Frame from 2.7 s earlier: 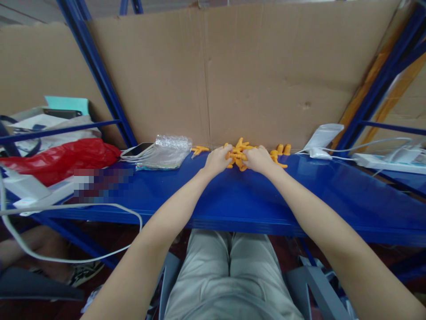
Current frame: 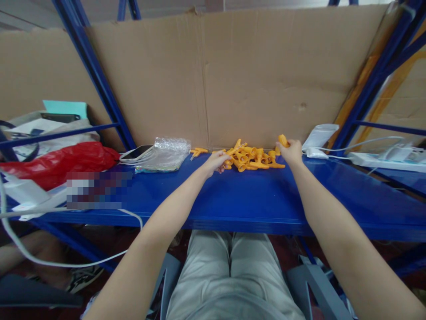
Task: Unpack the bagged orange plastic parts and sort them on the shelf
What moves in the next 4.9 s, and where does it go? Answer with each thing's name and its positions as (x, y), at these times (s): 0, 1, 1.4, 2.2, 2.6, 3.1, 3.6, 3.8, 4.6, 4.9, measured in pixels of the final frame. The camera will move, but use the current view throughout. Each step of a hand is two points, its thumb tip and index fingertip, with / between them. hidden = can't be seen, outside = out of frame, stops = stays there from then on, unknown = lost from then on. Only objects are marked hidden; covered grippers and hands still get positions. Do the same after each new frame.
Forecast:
orange plastic cap: (283, 140) (282, 155) (279, 153) stops
orange T-handle with metal screw: (228, 155) (226, 154) (226, 156) (232, 158) (234, 153) (241, 142) (251, 139) (229, 144) (201, 152) (200, 152)
left hand: (230, 158)/(228, 159) (231, 159)/(228, 159) (231, 161)/(229, 160) (228, 160)/(233, 158) (231, 157)/(240, 141) (246, 163)/(243, 170) (230, 147)/(232, 150) (211, 144)/(213, 146) (205, 156)/(203, 154) (205, 159)/(206, 156)
right hand: (276, 143)/(280, 145) (282, 158)/(285, 156) (278, 158)/(276, 158) (239, 156)/(240, 162) (231, 159)/(239, 165) (235, 145)/(245, 155) (244, 144)/(243, 146) (245, 145)/(243, 147) (240, 153)/(240, 154) (240, 154)/(238, 155)

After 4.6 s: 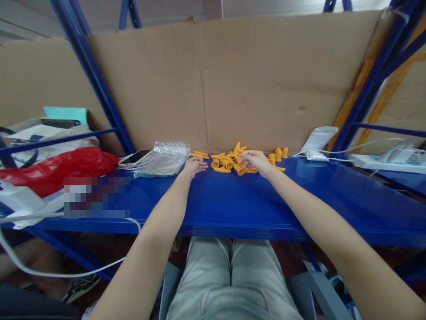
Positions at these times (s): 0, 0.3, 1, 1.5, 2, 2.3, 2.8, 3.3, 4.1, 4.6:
orange plastic cap: hidden hidden hidden hidden hidden (219, 160) (214, 154) (235, 156) (238, 156) (245, 157)
orange T-handle with metal screw: hidden hidden hidden hidden hidden (213, 158) (204, 153) (221, 150) (225, 156) (231, 155)
left hand: (204, 160)/(203, 158) (205, 163)/(206, 160) (203, 161)/(204, 156) (202, 163)/(204, 158) (204, 161)/(205, 155) (216, 163)/(215, 163) (208, 153)/(210, 154) (235, 154)/(236, 154) (222, 159)/(225, 156) (222, 158)/(230, 156)
right hand: (239, 156)/(239, 157) (240, 158)/(238, 158) (238, 159)/(237, 161) (238, 160)/(237, 161) (235, 166)/(236, 170) (233, 174)/(230, 176) (232, 174)/(231, 177) (235, 145)/(229, 157) (236, 157)/(235, 155) (242, 160)/(241, 155)

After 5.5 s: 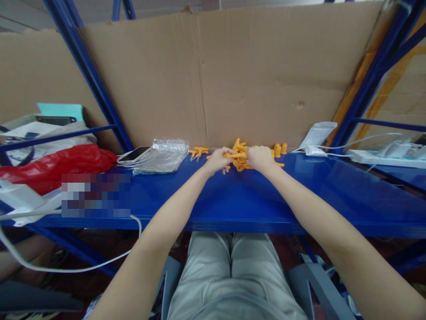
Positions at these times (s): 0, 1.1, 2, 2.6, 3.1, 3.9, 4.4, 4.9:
orange plastic cap: (246, 156) (244, 150) (250, 142) (281, 147) (285, 154) (287, 152) stops
orange T-handle with metal screw: (232, 156) (230, 154) (227, 155) (226, 159) (226, 159) (223, 150) stops
left hand: (232, 160)/(236, 156) (228, 159)/(226, 155) (231, 162)/(230, 163) (226, 164)/(225, 164) (227, 163)/(225, 164) (221, 154)/(220, 153) stops
right hand: (249, 154)/(247, 154) (242, 153)/(241, 150) (251, 149)/(243, 147) (277, 150)/(281, 148) (284, 159)/(288, 155) (282, 158)/(281, 156) stops

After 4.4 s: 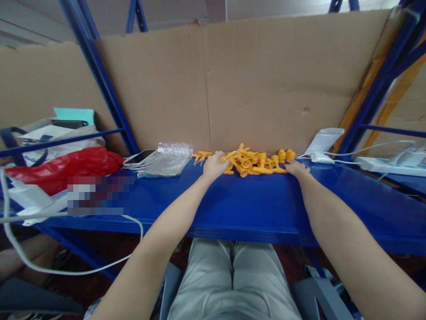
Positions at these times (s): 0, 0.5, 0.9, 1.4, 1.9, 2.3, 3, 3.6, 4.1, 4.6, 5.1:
orange T-handle with metal screw: (227, 156) (229, 157) (229, 158) (230, 159) (232, 157) (232, 159) (241, 139) (240, 143) (240, 143) (219, 151) (204, 156)
left hand: (226, 160)/(225, 159) (227, 161)/(227, 158) (228, 162)/(227, 159) (228, 162)/(229, 158) (227, 161)/(233, 156) (225, 162)/(234, 155) (241, 161)/(243, 152) (245, 165)/(243, 169) (240, 163)/(240, 167) unknown
right hand: (285, 163)/(286, 160) (285, 163)/(284, 161) (288, 164)/(287, 161) (289, 150)/(285, 150) (241, 153)/(250, 161) (233, 160)/(249, 165) (237, 148)/(246, 154) (237, 150)/(244, 157) (239, 153)/(240, 158) (240, 161)/(235, 159) (238, 170)/(235, 169)

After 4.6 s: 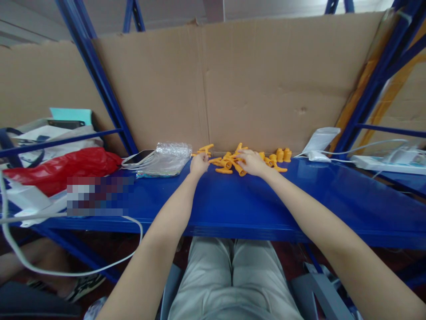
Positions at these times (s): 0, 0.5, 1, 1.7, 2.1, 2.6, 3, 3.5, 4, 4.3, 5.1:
orange T-handle with metal screw: (217, 151) (203, 156) (205, 155) (209, 155) stops
right hand: (239, 161)/(234, 158) (237, 169)/(234, 168) (237, 169)/(233, 168) (237, 169)/(234, 169) (236, 170)/(233, 169) (236, 170)/(233, 169) (237, 170)/(233, 167) (236, 173)/(225, 168) (235, 174)/(223, 168) (232, 169)/(227, 167) (233, 161)/(231, 159)

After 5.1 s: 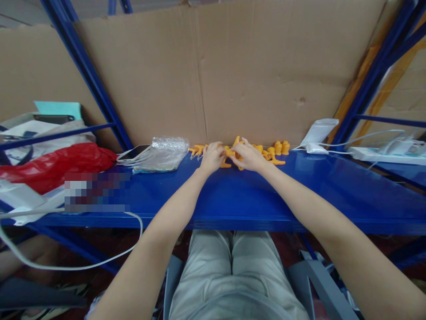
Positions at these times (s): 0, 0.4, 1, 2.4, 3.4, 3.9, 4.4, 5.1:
left hand: (223, 156)/(226, 154) (217, 153)/(222, 148) (230, 153)/(233, 149) (226, 153)/(230, 148) (229, 156)/(231, 152) (233, 158)/(231, 154) (233, 154)/(230, 155) (228, 162)/(228, 155)
right hand: (231, 155)/(229, 153) (233, 152)/(231, 148) (243, 153)/(240, 149) (240, 153)/(237, 150) (244, 154)/(240, 148) (244, 154)/(240, 148) (247, 151)/(240, 145) (244, 157)/(241, 153)

